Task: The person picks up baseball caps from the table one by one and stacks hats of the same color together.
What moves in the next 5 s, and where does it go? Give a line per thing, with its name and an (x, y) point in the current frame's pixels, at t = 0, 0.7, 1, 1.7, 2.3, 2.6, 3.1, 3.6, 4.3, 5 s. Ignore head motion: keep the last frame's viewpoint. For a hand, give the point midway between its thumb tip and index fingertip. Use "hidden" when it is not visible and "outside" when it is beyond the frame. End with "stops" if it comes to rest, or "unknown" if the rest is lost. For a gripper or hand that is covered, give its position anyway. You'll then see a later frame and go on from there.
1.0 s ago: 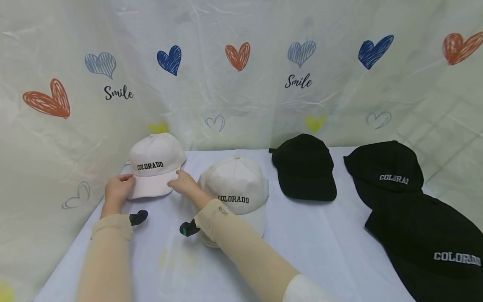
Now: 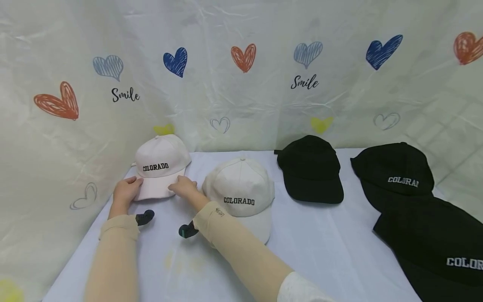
white COLORADO baseball cap: (160, 166) (160, 164) (157, 162) (156, 157) (158, 153) (158, 151) (163, 147) (169, 145) (188, 142) (204, 140)
left hand: (142, 178) (141, 176) (140, 174) (139, 171) (136, 167) (137, 166) (141, 161) (148, 158) (165, 154) (181, 152)
right hand: (180, 183) (181, 182) (181, 181) (183, 174) (186, 171) (186, 169) (192, 165) (201, 164) (221, 162) (239, 160)

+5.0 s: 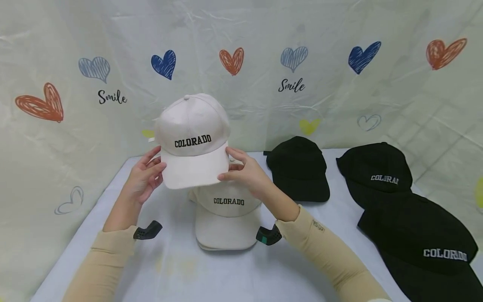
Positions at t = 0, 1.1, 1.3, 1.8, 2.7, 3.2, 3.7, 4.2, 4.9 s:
white COLORADO baseball cap: (193, 141) (221, 145) (225, 148) (229, 154) (230, 160) (231, 163) (232, 166) (232, 169) (232, 175)
left hand: (169, 153) (196, 158) (199, 161) (203, 166) (205, 173) (207, 175) (208, 178) (208, 180) (208, 185)
right hand: (228, 161) (258, 166) (261, 169) (264, 177) (264, 181) (265, 184) (265, 187) (266, 189) (267, 195)

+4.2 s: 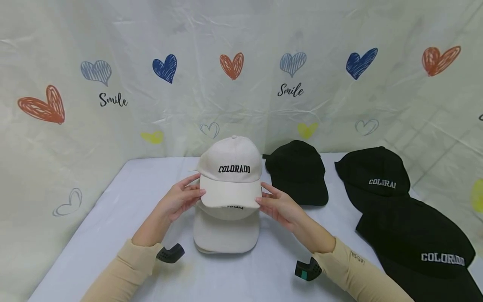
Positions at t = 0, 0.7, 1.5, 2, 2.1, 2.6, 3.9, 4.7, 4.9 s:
white COLORADO baseball cap: (231, 171) (231, 177) (230, 189) (229, 194) (228, 195) (228, 196) (227, 196) (227, 201) (227, 201)
left hand: (207, 182) (208, 187) (205, 197) (204, 202) (204, 203) (203, 202) (204, 203) (204, 207) (204, 208)
right hand: (265, 192) (266, 198) (263, 209) (261, 213) (261, 214) (262, 211) (261, 215) stops

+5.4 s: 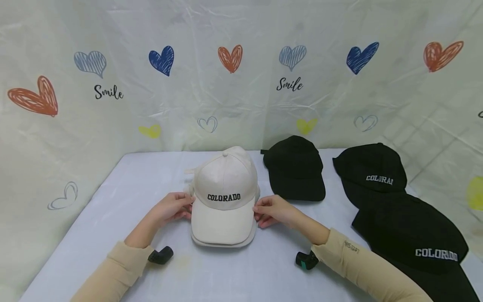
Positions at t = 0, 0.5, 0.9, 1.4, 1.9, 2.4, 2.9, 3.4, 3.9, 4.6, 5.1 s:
left hand: (201, 202) (196, 200) (213, 196) (273, 196) (300, 187) (298, 174) (288, 168) (281, 174) (282, 178) (284, 179) (285, 180)
right hand: (259, 212) (274, 202) (290, 193) (307, 182) (325, 173) (330, 171) (330, 171) (329, 176) (329, 178) (329, 177) (334, 174)

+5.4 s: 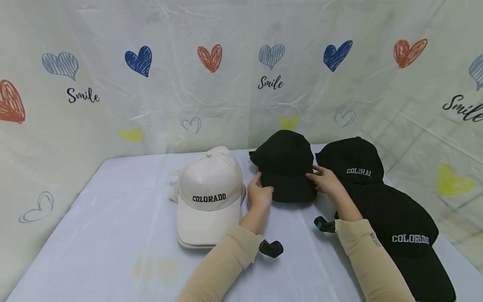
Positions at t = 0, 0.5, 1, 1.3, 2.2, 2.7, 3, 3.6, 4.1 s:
plain black baseball cap: (285, 165) (287, 169) (290, 174) (291, 178) (291, 192) stops
left hand: (271, 182) (273, 187) (275, 192) (275, 195) (276, 208) (277, 212) (275, 212) (275, 212) (280, 210)
right hand: (317, 170) (320, 173) (324, 177) (325, 182) (326, 194) stops

